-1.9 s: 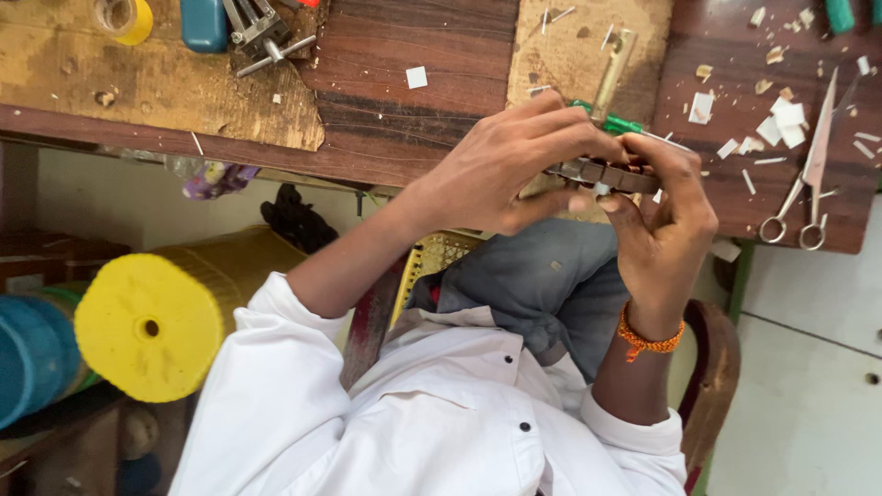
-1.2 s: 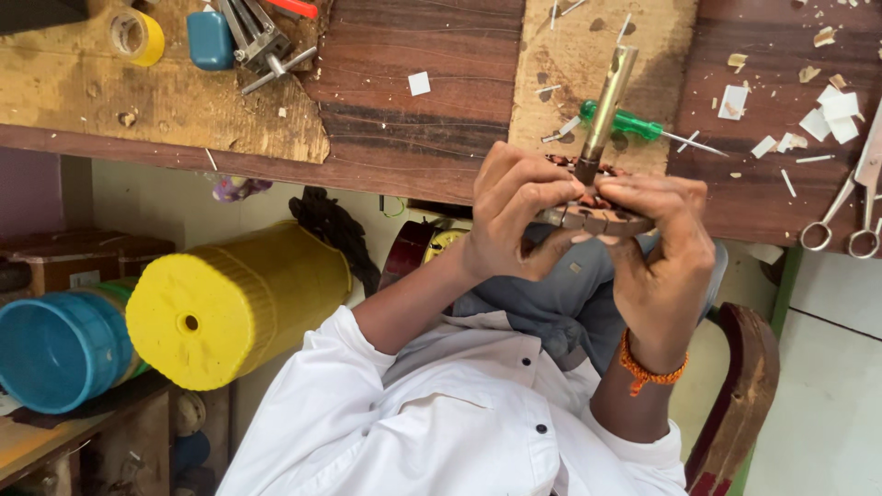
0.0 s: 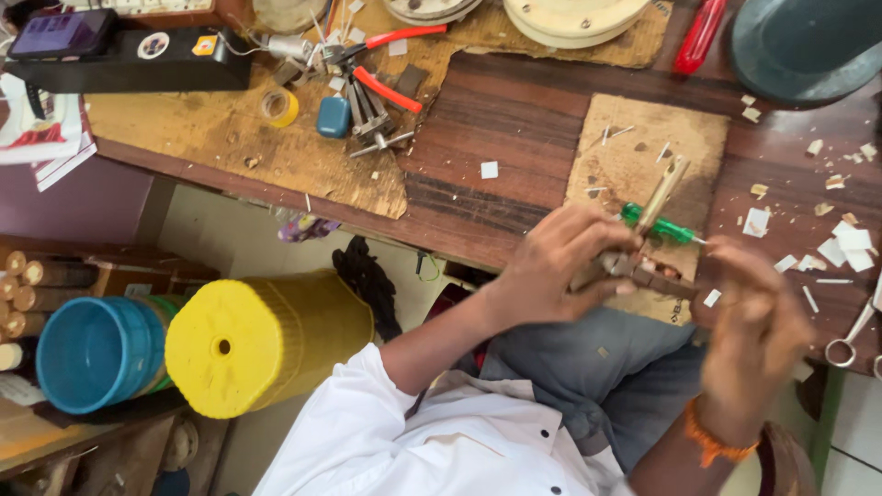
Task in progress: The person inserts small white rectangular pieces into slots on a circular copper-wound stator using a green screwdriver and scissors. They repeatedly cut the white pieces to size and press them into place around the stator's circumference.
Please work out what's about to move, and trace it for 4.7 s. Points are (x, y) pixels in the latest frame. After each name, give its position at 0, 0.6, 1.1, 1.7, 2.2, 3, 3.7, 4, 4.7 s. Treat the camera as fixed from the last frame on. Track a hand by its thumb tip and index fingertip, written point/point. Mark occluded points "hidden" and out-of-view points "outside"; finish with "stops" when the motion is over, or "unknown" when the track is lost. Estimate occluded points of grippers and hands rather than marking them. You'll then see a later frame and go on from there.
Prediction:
copper-wound stator with metal shaft: (627, 267) (634, 244) (642, 252) (653, 239) (651, 243) (652, 253) (656, 250) (651, 254) (658, 261)
green screwdriver: (671, 230) (767, 216) (862, 339) (806, 313) (808, 304) (793, 298) (760, 319) (743, 312) (775, 320)
left hand: (629, 288)/(631, 239) (625, 255)/(646, 221) (651, 276)/(668, 233) (664, 263)/(668, 220) (664, 267)/(672, 224) (657, 276)/(671, 233) (662, 268)/(680, 234) (664, 277)/(682, 242) (672, 285)/(700, 244)
right hand: (754, 297)/(726, 255) (763, 240)/(778, 198) (880, 358)/(850, 326) (805, 308)/(821, 305) (801, 292)/(818, 289) (772, 286)/(806, 285) (720, 314)/(821, 310) (717, 300)/(811, 307) (753, 308)/(800, 287)

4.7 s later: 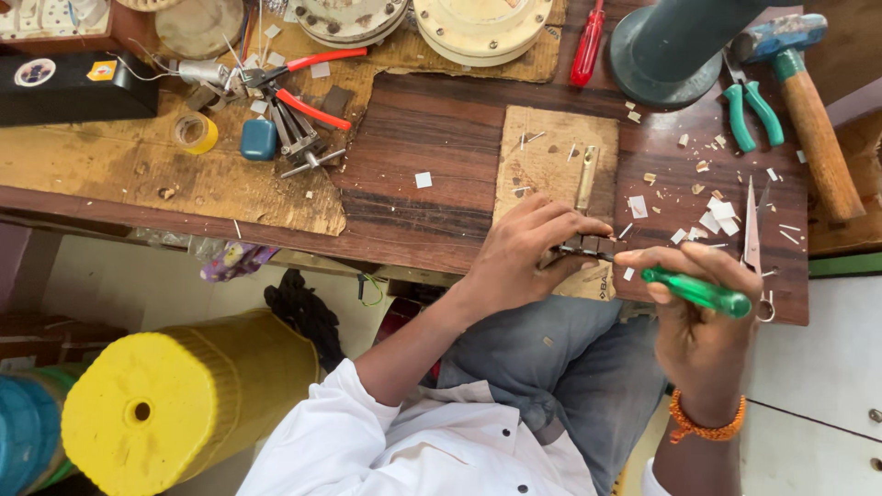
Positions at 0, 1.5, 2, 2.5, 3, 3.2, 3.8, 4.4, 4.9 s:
copper-wound stator with metal shaft: (579, 247) (588, 275) (587, 283) (582, 285) (582, 283) (579, 282) (580, 281) (589, 283) (592, 284)
green screwdriver: (675, 282) (750, 348) (742, 376) (699, 379) (675, 346) (682, 319) (681, 332) (695, 369) (668, 352)
left hand: (593, 267)/(609, 227) (592, 311)/(613, 270) (587, 320)/(609, 279) (586, 329)/(616, 275) (588, 329)/(614, 294) (586, 323)/(608, 287) (589, 321)/(609, 281) (601, 324)/(609, 253) (604, 324)/(613, 282)
right hand: (658, 276)/(689, 253) (738, 348)/(748, 335) (721, 386)/(745, 369) (680, 372)/(710, 366) (648, 336)/(681, 321) (659, 307)/(693, 290) (662, 324)/(688, 320) (668, 353)/(699, 353) (637, 331)/(675, 330)

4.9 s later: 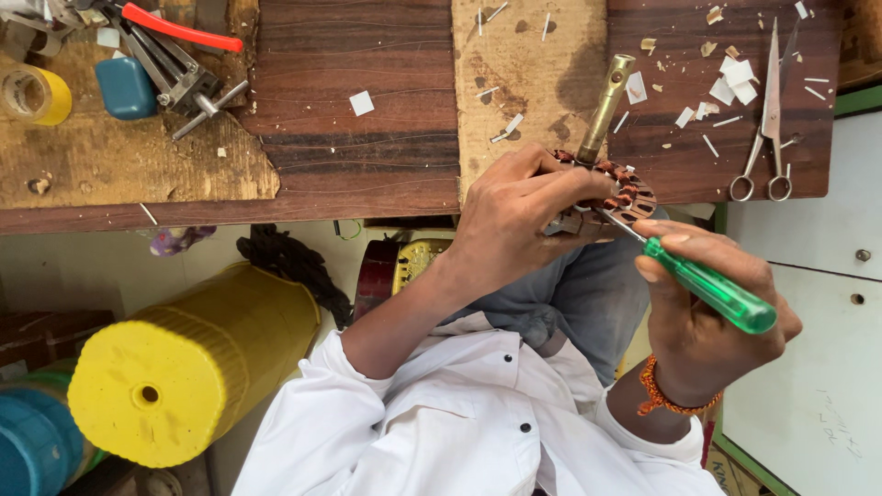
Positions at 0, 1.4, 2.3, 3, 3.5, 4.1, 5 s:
copper-wound stator with metal shaft: (582, 194) (584, 189) (545, 170) (546, 174) (549, 170) (544, 158) (514, 109)
green screwdriver: (675, 265) (711, 197) (749, 209) (660, 233) (649, 217) (681, 161) (638, 89)
left hand: (598, 236)/(607, 190) (607, 227)/(607, 184) (542, 205)/(563, 175) (530, 205)/(576, 156) (541, 205)/(580, 166) (548, 189)/(578, 143) (518, 127)/(516, 70)
right hand: (639, 247)/(683, 237) (684, 205)/(721, 170) (740, 214)/(750, 188) (632, 231)/(668, 215) (621, 207)/(650, 191) (656, 163)/(669, 154) (624, 102)/(653, 95)

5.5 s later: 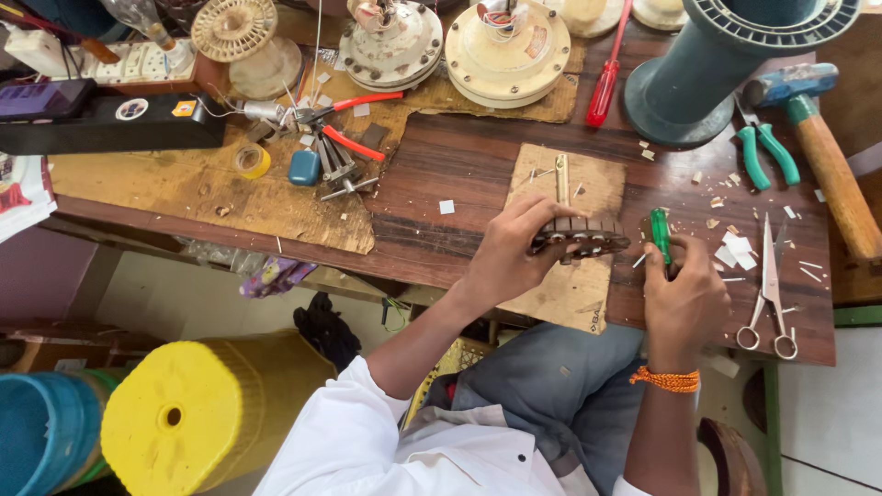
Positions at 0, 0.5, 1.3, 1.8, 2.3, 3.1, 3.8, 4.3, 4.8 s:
green screwdriver: (663, 247) (665, 249) (677, 252) (680, 251) (679, 251) (670, 247) stops
left hand: (568, 249)/(578, 216) (572, 246)/(575, 211) (566, 252)/(565, 218) (568, 254)/(565, 221) (567, 252)/(565, 218) (562, 246)/(556, 214) stops
right hand: (650, 246)/(675, 244) (653, 253)/(676, 250) (668, 261)/(691, 261) (670, 260)/(694, 257) (668, 259)/(690, 259) (659, 255)/(680, 257) (656, 261)/(676, 258) stops

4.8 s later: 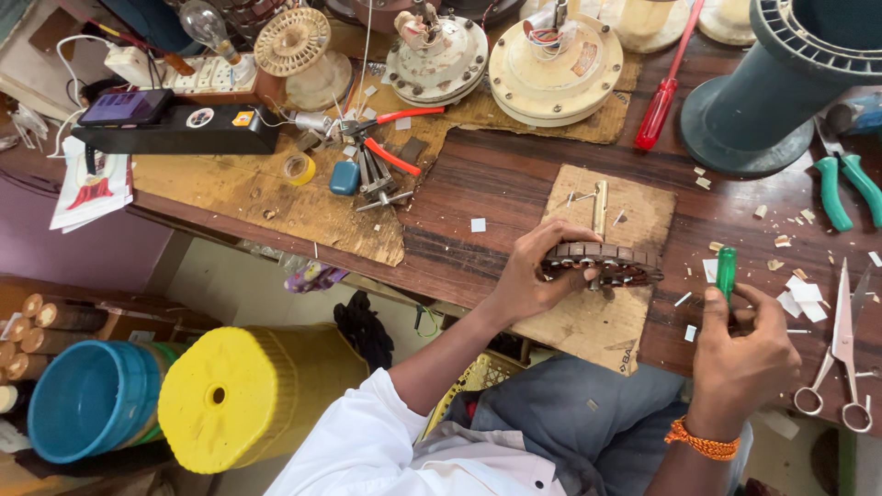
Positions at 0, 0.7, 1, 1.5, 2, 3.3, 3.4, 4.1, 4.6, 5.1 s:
copper-wound stator with metal shaft: (599, 262) (602, 263) (602, 263) (604, 264) (605, 264) (604, 267) (602, 267) (607, 261) (610, 269) (617, 284)
left hand: (594, 274)/(592, 240) (597, 277)/(599, 241) (595, 276)/(596, 241) (597, 277)/(598, 242) (600, 276)/(601, 241) (598, 280)/(598, 245) (597, 281)/(596, 246) (594, 271)/(608, 237) (599, 287)/(607, 246) (608, 302)/(631, 265)
right hand: (712, 297)/(736, 299) (721, 299)/(742, 299) (718, 300)/(739, 301) (718, 299)/(738, 301) (722, 299)/(741, 301) (740, 315)/(749, 310) (726, 317)/(729, 317) (621, 291)/(641, 266) (634, 296)/(631, 276) (648, 282)/(641, 298)

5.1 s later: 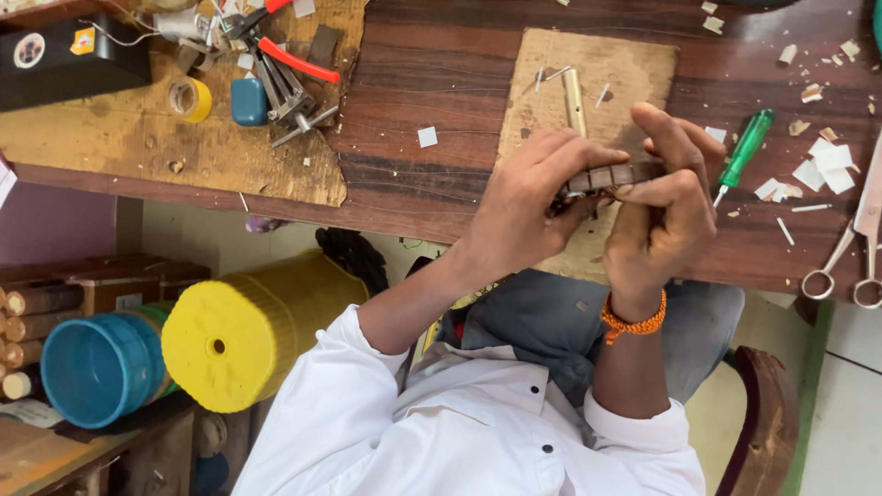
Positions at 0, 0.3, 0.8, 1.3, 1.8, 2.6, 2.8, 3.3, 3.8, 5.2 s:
copper-wound stator with metal shaft: (601, 179) (605, 182) (592, 143) stops
steel scissors: (865, 220) (865, 220) (865, 220) (865, 220) (865, 220) (865, 220) (865, 220) (877, 205) (843, 273) (667, 340)
small white rectangular piece: hidden hidden hidden hidden outside (726, 303) (752, 284) (726, 224) (712, 235) (686, 288)
left hand: (592, 201)/(616, 156) (589, 204)/(622, 163) (593, 147)/(609, 87) (599, 101)/(593, 41) (654, 305)/(683, 275) (705, 314)/(747, 290) (731, 294)/(788, 242) (724, 226)/(733, 206) (693, 230)/(712, 214) (699, 274)/(697, 274)
right hand: (638, 170)/(630, 192) (620, 174)/(628, 200) (850, 224)/(848, 193) (808, 158)/(848, 134) outside (734, 307)/(734, 316) (844, 281)/(844, 288) (839, 278)/(862, 274) (799, 332)/outside (615, 423)/(595, 344)

